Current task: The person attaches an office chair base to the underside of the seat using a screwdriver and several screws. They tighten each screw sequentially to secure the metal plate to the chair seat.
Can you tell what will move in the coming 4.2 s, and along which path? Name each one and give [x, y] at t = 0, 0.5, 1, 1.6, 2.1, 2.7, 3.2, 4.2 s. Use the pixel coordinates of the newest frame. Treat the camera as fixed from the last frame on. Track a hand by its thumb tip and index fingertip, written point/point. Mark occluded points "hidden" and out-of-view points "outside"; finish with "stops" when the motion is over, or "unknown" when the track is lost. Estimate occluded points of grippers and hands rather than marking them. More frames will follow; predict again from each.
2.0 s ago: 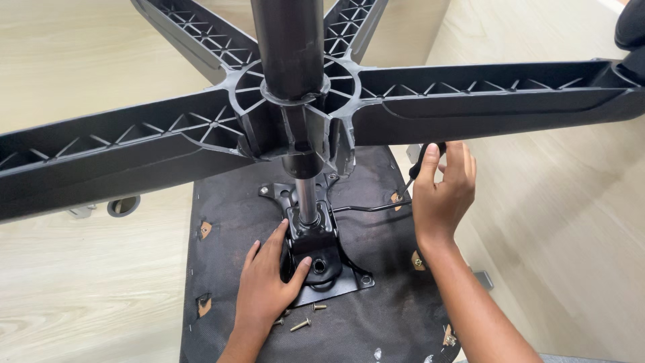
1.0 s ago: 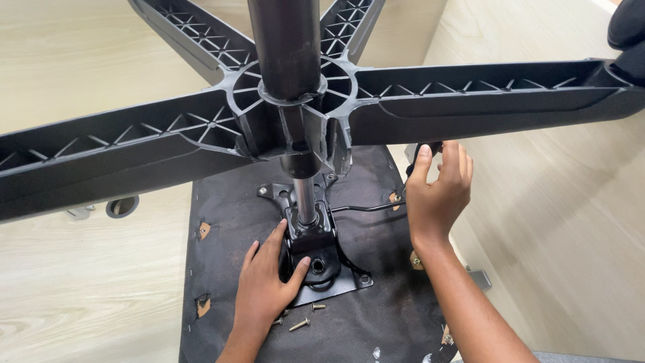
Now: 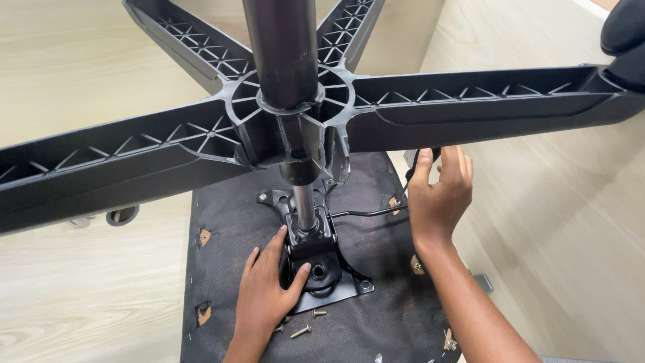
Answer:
right hand: [424, 150]/[429, 148] [426, 149]/[431, 147] [419, 153]/[430, 149] [425, 149]/[436, 144] [430, 148]/[433, 139] [432, 148]/[438, 137] [406, 152]/[417, 141] [417, 148]/[426, 135]

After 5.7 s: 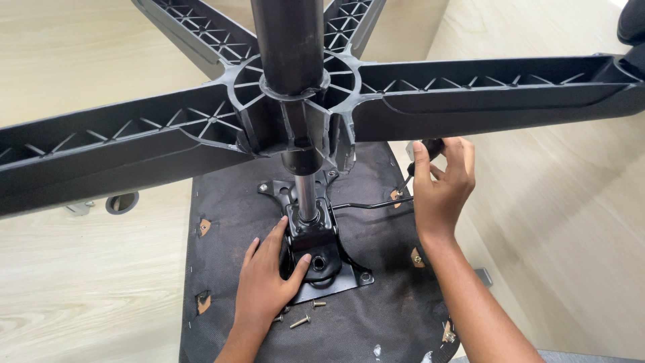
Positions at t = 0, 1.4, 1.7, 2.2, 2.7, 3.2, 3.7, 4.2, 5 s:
black-handled screwdriver: [412, 167] [423, 164] [427, 171] [413, 209] [389, 285] [397, 286] [370, 238] [348, 241] [375, 305]
metal screw: [396, 195] [396, 192] [395, 192] [389, 201] [384, 208] [385, 208] [346, 244] [327, 250] [309, 259]
left hand: [307, 257]/[281, 216] [308, 256]/[282, 216] [308, 256]/[282, 215] [307, 256]/[281, 216] [306, 257]/[282, 215] [307, 258]/[281, 217] [305, 260]/[304, 236] [311, 268]/[309, 241] [309, 267]/[302, 250]
right hand: [417, 144]/[429, 138] [444, 135]/[453, 123] [472, 137]/[458, 140] [395, 195]/[402, 203] [382, 211]/[397, 210] [384, 207]/[396, 207] [347, 244]/[357, 251] [329, 252]/[339, 250] [312, 261]/[316, 253]

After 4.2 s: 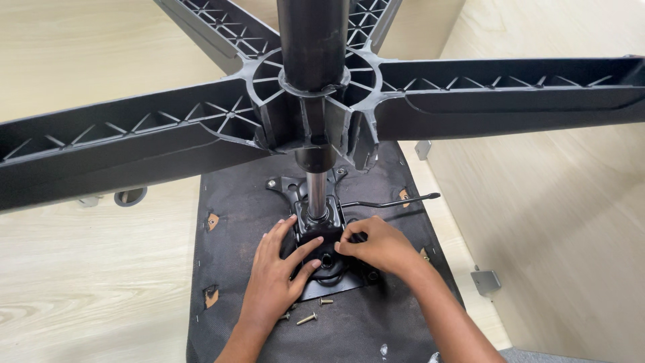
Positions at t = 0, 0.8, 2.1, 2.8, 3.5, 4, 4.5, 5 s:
black-handled screwdriver: [357, 239] [383, 304] [444, 201] [479, 210] [472, 222] [483, 218] [483, 218] [472, 227]
metal screw: [336, 247] [317, 256] [263, 258] hidden hidden hidden hidden hidden
left hand: [319, 265]/[318, 238] [317, 264]/[311, 247] [309, 305]/[294, 261] [318, 302]/[289, 253] [316, 297]/[287, 247] [314, 295]/[287, 248] [310, 293]/[288, 249] [309, 290]/[286, 251]
right hand: [338, 249]/[347, 248] [320, 258]/[324, 250] [432, 182]/[455, 162] [468, 191]/[504, 181] [479, 194]/[511, 188] [476, 196]/[514, 193] [479, 201]/[507, 191] [495, 192]/[513, 192]

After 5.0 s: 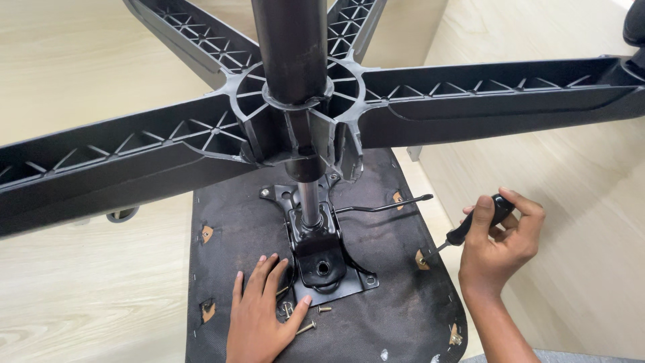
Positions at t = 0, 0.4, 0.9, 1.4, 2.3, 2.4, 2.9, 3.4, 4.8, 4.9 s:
black-handled screwdriver: [464, 230] [455, 230] [449, 210] [468, 207] [453, 203] [455, 206] [453, 206] [453, 210] [476, 207] [455, 215]
right hand: [484, 195]/[502, 194] [487, 198]/[487, 194] [471, 190]/[457, 197] [461, 179]/[472, 189] [477, 180]/[466, 186] [488, 179]/[468, 187] [478, 181]/[468, 179] [475, 191]/[470, 179] [467, 182]/[472, 175] [475, 194]/[483, 178]

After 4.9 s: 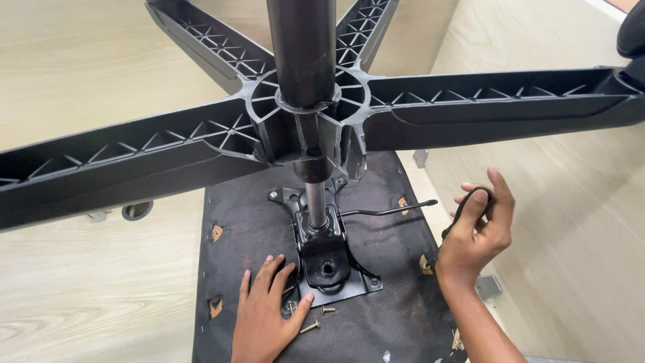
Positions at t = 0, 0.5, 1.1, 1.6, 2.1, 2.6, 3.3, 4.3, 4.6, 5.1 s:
black-handled screwdriver: [458, 214] [454, 219] [448, 225] [447, 224] [436, 226] [448, 231] [452, 239] [452, 236] [450, 238] [454, 241]
right hand: [477, 193]/[484, 178] [479, 194]/[478, 179] [472, 194]/[465, 181] [466, 186]/[466, 165] [445, 194]/[455, 171] [465, 206]/[477, 181] [463, 204]/[482, 194] [479, 210]/[476, 188] [466, 200]/[475, 197] [467, 202]/[480, 202]

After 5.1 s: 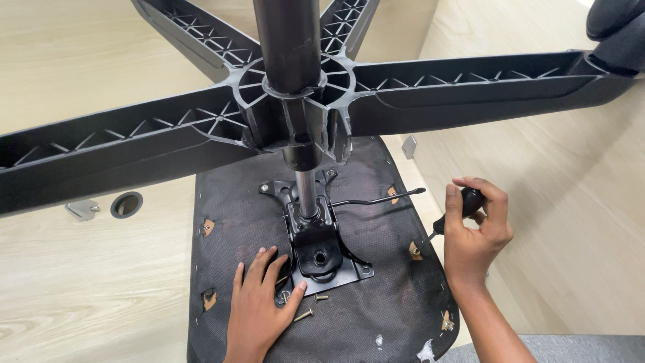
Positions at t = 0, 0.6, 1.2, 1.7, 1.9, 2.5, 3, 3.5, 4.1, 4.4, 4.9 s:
right hand: [453, 186]/[466, 185] [467, 196]/[473, 187] [455, 197]/[466, 189] [459, 191]/[462, 180] [470, 200]/[462, 182] [457, 200]/[469, 191] [459, 198]/[469, 187] [463, 196]/[472, 189] [472, 199]/[473, 178] [458, 198]/[466, 186] [457, 194]/[469, 183]

